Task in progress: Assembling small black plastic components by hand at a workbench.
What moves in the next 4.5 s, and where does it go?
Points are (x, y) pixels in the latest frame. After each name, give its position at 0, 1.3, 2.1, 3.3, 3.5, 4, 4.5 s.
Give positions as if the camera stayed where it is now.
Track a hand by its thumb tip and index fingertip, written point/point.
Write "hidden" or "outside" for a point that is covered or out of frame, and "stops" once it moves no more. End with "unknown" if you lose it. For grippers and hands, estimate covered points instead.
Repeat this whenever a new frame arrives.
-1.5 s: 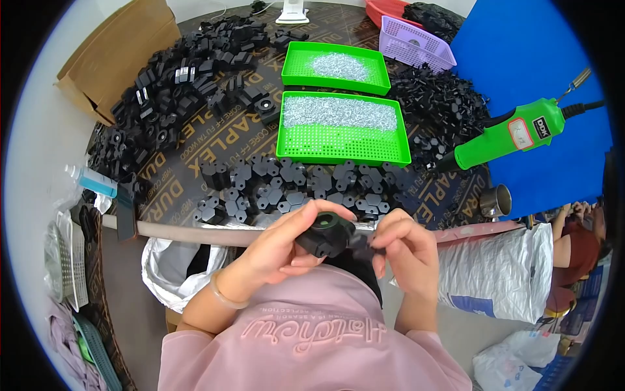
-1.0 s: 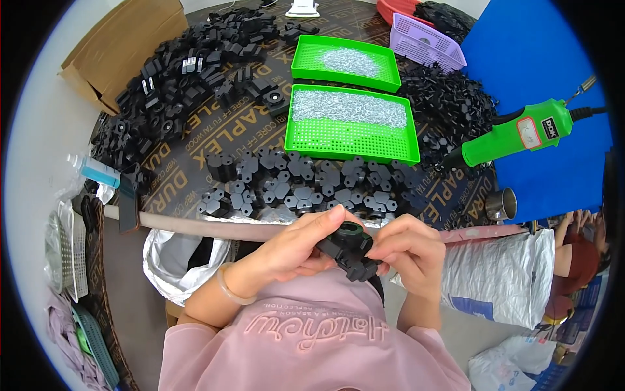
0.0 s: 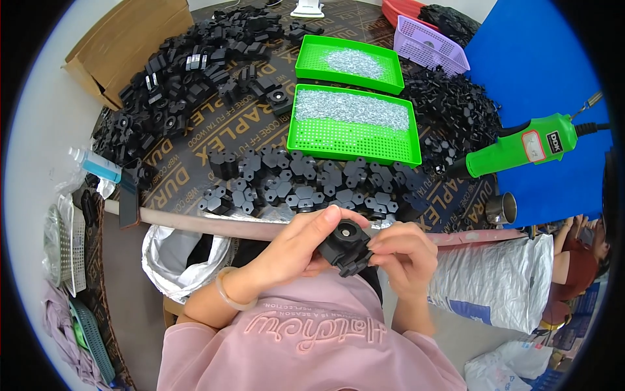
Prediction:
black plastic housing: (344, 243) (243, 133) hidden (249, 133) stops
black plastic housing: (278, 99) (278, 99) (274, 93) (345, 229) (347, 228) (340, 222) (338, 224)
small black plastic insert: hidden hidden (438, 178) (397, 240) (380, 248) (386, 233) (363, 228)
left hand: (330, 199)/(365, 226) (233, 146)/(251, 117) (279, 105)/(274, 83) (348, 260)/(353, 207) (350, 261)/(354, 208) (353, 255)/(350, 191) (355, 243)/(335, 196)
right hand: (363, 257)/(374, 245) (420, 230)/(424, 204) (432, 182)/(444, 176) (412, 240)/(421, 218) (393, 247)/(392, 236) (381, 242)/(380, 236) (367, 232)/(362, 242)

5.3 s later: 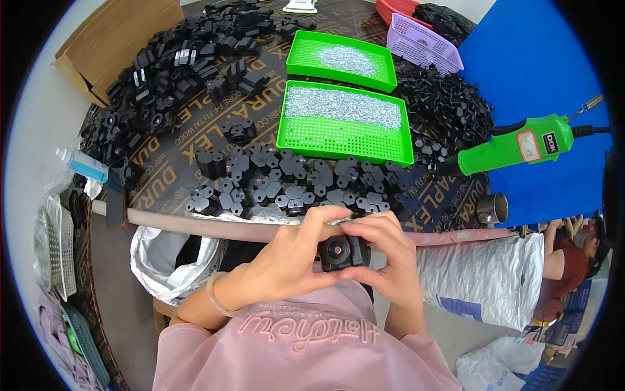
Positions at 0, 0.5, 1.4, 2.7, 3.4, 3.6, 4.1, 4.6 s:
black plastic housing: (342, 251) (352, 268) (201, 129) hidden hidden hidden hidden (215, 140)
black plastic housing: hidden hidden hidden (216, 105) (220, 98) (212, 100) (243, 164) (345, 218)
small black plastic insert: hidden hidden hidden hidden (466, 203) (467, 203) (439, 219) (352, 254)
left hand: (343, 272)/(341, 209) (339, 292)/(356, 225) (201, 136)/(195, 112) (223, 134)/(224, 83) (225, 126)/(230, 79) (220, 130)/(223, 80) (221, 168)/(247, 113) (320, 187)/(362, 195)
right hand: (339, 280)/(350, 225) (347, 291)/(359, 252) (440, 216)/(449, 206) (440, 185)/(452, 177) (455, 196)/(463, 197) (456, 197)/(464, 198) (439, 227)/(448, 219) (356, 263)/(362, 245)

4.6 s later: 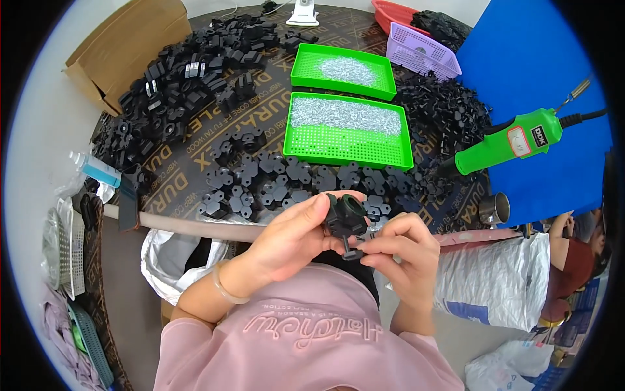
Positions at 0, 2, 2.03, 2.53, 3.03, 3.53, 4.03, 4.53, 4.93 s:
black plastic housing: (346, 217) (189, 182) (189, 183) (196, 183) stops
black plastic housing: hidden hidden hidden (229, 96) (217, 91) (326, 229) (330, 233) (328, 238) (331, 230)
small black plastic insert: hidden hidden hidden (442, 197) (443, 223) (334, 246) (335, 247) stops
left hand: (321, 188)/(361, 196) (190, 196)/(175, 157) (192, 198)/(179, 159) (199, 131)/(197, 108) (226, 100)/(208, 88) (305, 241)/(328, 212) (313, 245)/(336, 215) (324, 267)/(337, 221) (324, 257)/(337, 216)
right hand: (357, 261)/(362, 242) (433, 208)/(442, 196) (430, 207)/(439, 193) (449, 196)/(448, 188) (439, 225)/(446, 219) (342, 251)/(348, 235) (341, 252)/(349, 237) (339, 255)/(352, 240) (339, 257)/(355, 241)

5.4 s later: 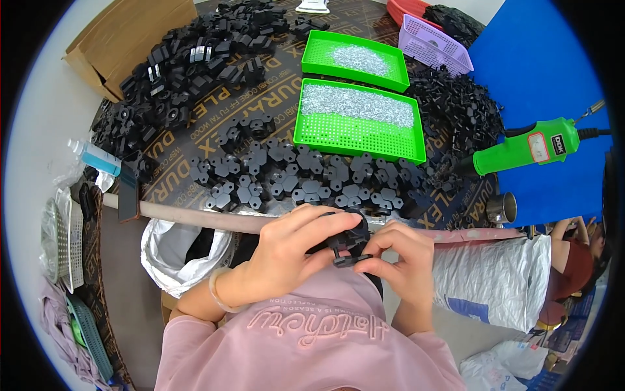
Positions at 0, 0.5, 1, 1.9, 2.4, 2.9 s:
black plastic housing: (348, 236) (346, 236) (345, 245) (200, 132) (213, 143) (213, 143)
small black plastic insert: (351, 260) (350, 259) (362, 252) hidden hidden hidden
left hand: (332, 250)/(355, 217) (324, 249)/(352, 215) (342, 270)/(352, 225) (204, 143)/(197, 115) (169, 130)/(169, 108) (178, 121)/(167, 106)
right hand: (350, 269)/(368, 249) (350, 268)/(370, 249) (351, 266)/(365, 216) (356, 241)/(371, 208) (447, 207)/(449, 202) (432, 195)/(433, 178)

